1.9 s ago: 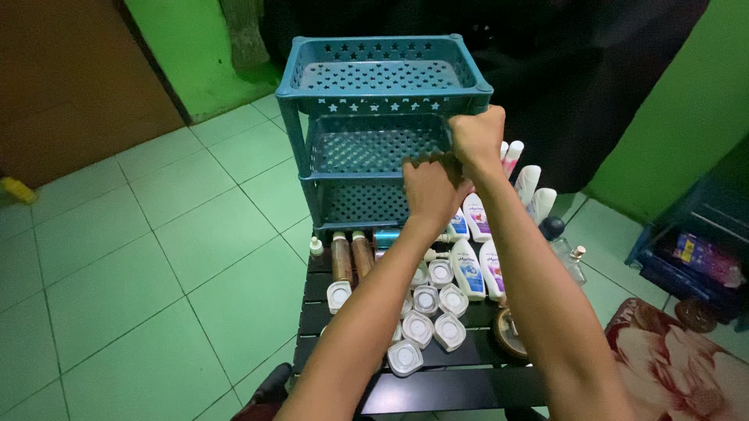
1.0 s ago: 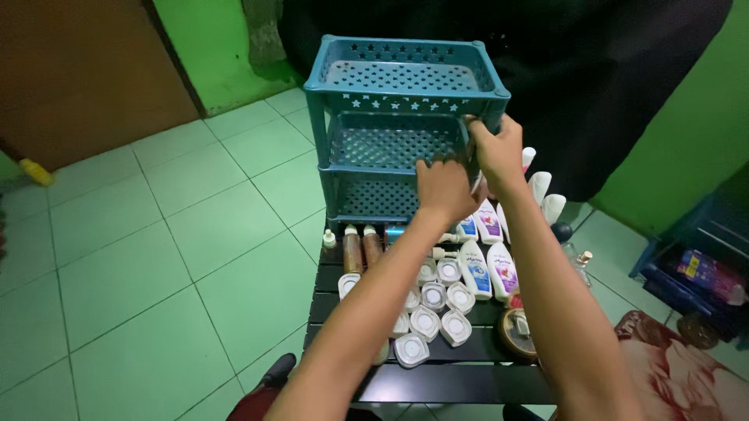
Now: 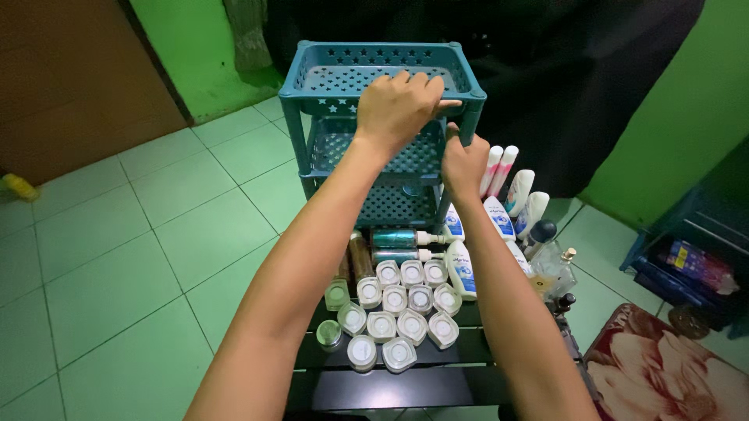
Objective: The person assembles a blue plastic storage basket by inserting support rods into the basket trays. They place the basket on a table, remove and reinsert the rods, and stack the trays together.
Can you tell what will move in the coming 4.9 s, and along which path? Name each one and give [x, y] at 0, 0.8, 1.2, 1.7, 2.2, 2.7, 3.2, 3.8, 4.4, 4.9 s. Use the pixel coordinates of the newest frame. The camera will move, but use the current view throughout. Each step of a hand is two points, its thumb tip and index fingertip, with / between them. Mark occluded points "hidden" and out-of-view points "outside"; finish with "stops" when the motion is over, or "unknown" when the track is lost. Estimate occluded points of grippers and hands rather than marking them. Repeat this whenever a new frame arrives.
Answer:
left hand: [454, 101]/[424, 97] [320, 124]/[304, 112] [313, 191]/[294, 162] [302, 103]/[292, 100] [304, 108]/[308, 108] [303, 109]/[309, 108] [308, 111]/[309, 103] [306, 111]/[305, 104] [306, 111]/[304, 107] [293, 113]/[295, 113]
right hand: [450, 125]/[447, 145] [453, 123]/[451, 145] [452, 153]/[470, 152] [357, 106]/[347, 117] [365, 85]/[338, 90] [360, 80]/[334, 89] [299, 103]/[301, 87] [298, 101]/[314, 99] [317, 88]/[322, 82] [382, 125]/[392, 111]

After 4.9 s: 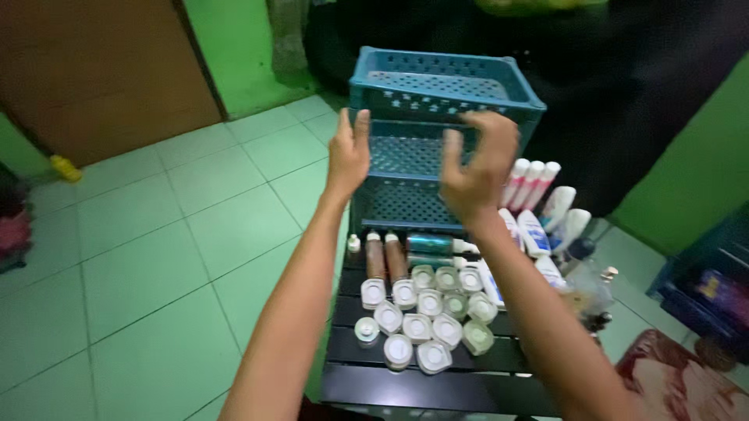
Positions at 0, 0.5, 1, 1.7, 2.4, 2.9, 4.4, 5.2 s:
blue two-tier rack section: [419, 178] [437, 184] [437, 184] [433, 183] [440, 187] [436, 182] [421, 176] [425, 175]
left hand: [362, 116]/[359, 117] [533, 130]/[541, 92] [518, 124]/[528, 116] [506, 115]/[521, 105] [420, 146]/[399, 124] [371, 159]/[364, 158] [357, 148]/[357, 161] [362, 149]/[360, 162]
right hand: [454, 134]/[467, 122] [531, 125]/[534, 123] [535, 117]/[529, 129] [532, 112]/[523, 135] [546, 149]/[521, 142] [545, 171]/[516, 164] [498, 131]/[500, 115] [546, 195]/[535, 204]

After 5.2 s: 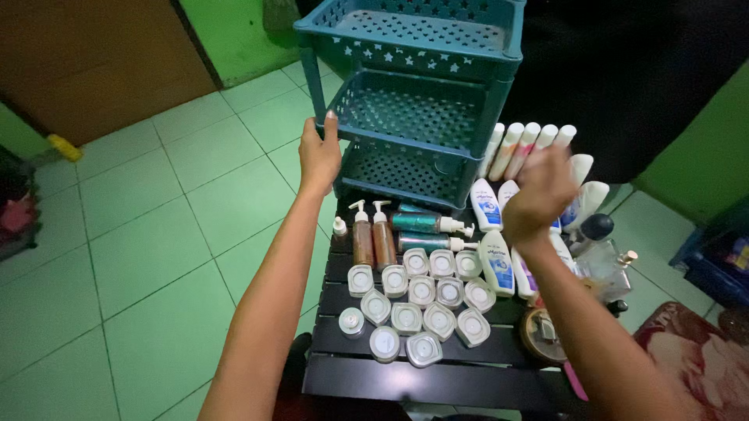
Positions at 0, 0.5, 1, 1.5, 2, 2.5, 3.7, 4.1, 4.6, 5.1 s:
blue perforated basket tray: [415, 29] [417, 36] [421, 49] stops
teal spray bottle: [421, 222] [416, 222] [432, 217] [498, 229] [506, 227] [510, 224] [450, 220] [453, 213] [455, 205] [455, 205]
teal pump bottle: [417, 209] [417, 209] [428, 215] [439, 220] [439, 226] [442, 225] [421, 209] [425, 208] [427, 200] [427, 200]
left hand: [332, 113]/[333, 129] [341, 120]/[339, 134] [345, 161]/[324, 157] [419, 228]/[423, 207] [416, 231]/[425, 218] [418, 230]/[435, 218] [421, 230]/[415, 195] [423, 231]/[415, 189] [392, 220]/[390, 189] [396, 155]/[384, 136]
right hand: [543, 159]/[531, 171] [445, 236]/[437, 210] [467, 225]/[458, 200] [518, 220]/[526, 197] [527, 220]/[535, 200] [534, 219]/[544, 201] [453, 219]/[457, 197] [454, 216]/[462, 191] [477, 208]/[485, 190] [508, 154]/[527, 143]

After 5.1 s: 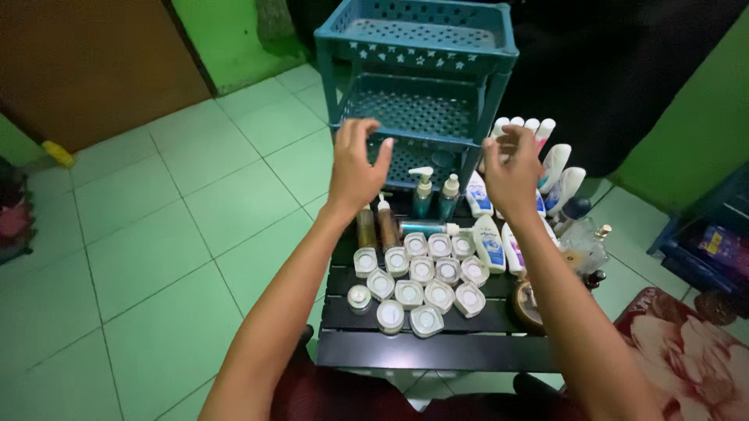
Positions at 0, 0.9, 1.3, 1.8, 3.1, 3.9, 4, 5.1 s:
blue perforated basket tray: [418, 33] [420, 14] [424, 6] [400, 15] [399, 10] [404, 14] [401, 22] [412, 12]
blue two-tier rack section: [410, 134] [414, 121] [417, 115] [411, 119] [409, 111] [418, 118] [414, 123] [395, 113]
left hand: [389, 141]/[377, 124] [503, 45]/[485, 28] [509, 36]/[488, 21] outside [501, 2]/outside outside outside [350, 23]/outside
right hand: [488, 139]/[504, 129] [488, 51]/[481, 68] [502, 59]/[478, 72] [483, 13]/[486, 1] [487, 10]/[475, 5] [491, 6]/[474, 11] [492, 6]/[474, 15] [380, 44]/[391, 35]

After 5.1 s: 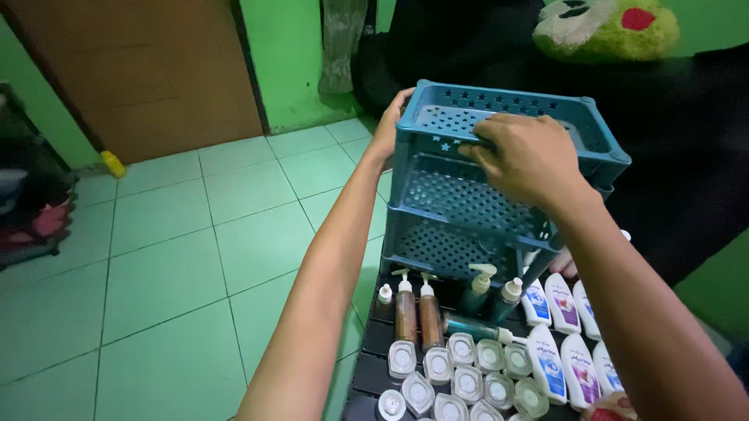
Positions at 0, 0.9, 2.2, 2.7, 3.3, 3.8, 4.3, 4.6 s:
blue two-tier rack section: [468, 222] [463, 219] [446, 219] [461, 226] [461, 228] [451, 235] [459, 224] [458, 221]
left hand: [427, 115]/[424, 87] [421, 113]/[420, 91] [393, 93]/[399, 86] [406, 145]/[411, 130] [412, 127]/[417, 116] [412, 165]/[414, 158] [412, 149]/[411, 133] [407, 145]/[415, 137]
right hand: [467, 154]/[480, 145] [425, 69]/[441, 71] [444, 118]/[462, 147] [429, 231]/[424, 215] [425, 231]/[426, 215] [458, 163]/[474, 120] [468, 156]/[476, 129] [464, 155]/[474, 131]

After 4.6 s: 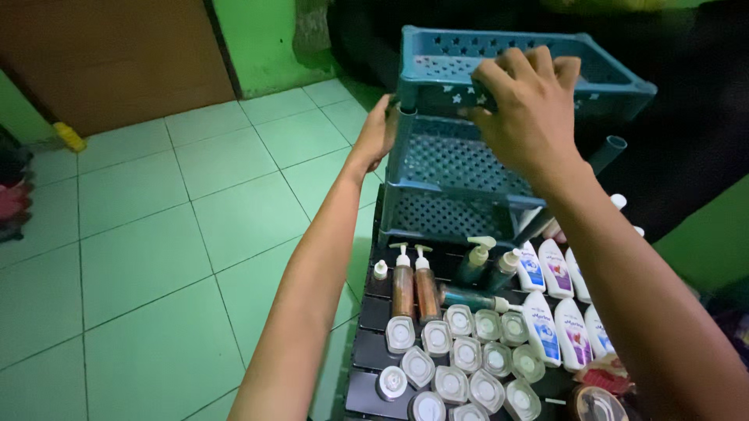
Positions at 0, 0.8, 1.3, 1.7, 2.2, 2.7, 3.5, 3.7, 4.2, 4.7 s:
blue perforated basket tray: [521, 76] [407, 39] [391, 75] [474, 99] [492, 124] [490, 138] [464, 147] [466, 153] [459, 164] [472, 136]
blue two-tier rack section: [462, 187] [372, 161] [343, 310] stops
blue support rod: hidden [308, 56] [314, 100] [359, 119] [377, 134] [375, 144] [380, 158] [384, 165] [399, 227] [376, 188]
left hand: [402, 104]/[409, 96] [317, 95]/[306, 74] [322, 125]/[313, 107] [356, 156]/[345, 133] [372, 169]/[363, 149] [374, 176]/[366, 162] [389, 166]/[380, 173] [394, 168]/[387, 176] [413, 251]/[380, 253] [385, 186]/[371, 189]
right hand: [470, 113]/[483, 84] [484, 57]/[484, 27] [476, 86]/[470, 70] [527, 142]/[526, 126] [529, 174]/[538, 147] [508, 192]/[524, 170] [511, 177]/[490, 178] [510, 187]/[493, 180] [525, 198]/[501, 183] [538, 184]/[517, 168]

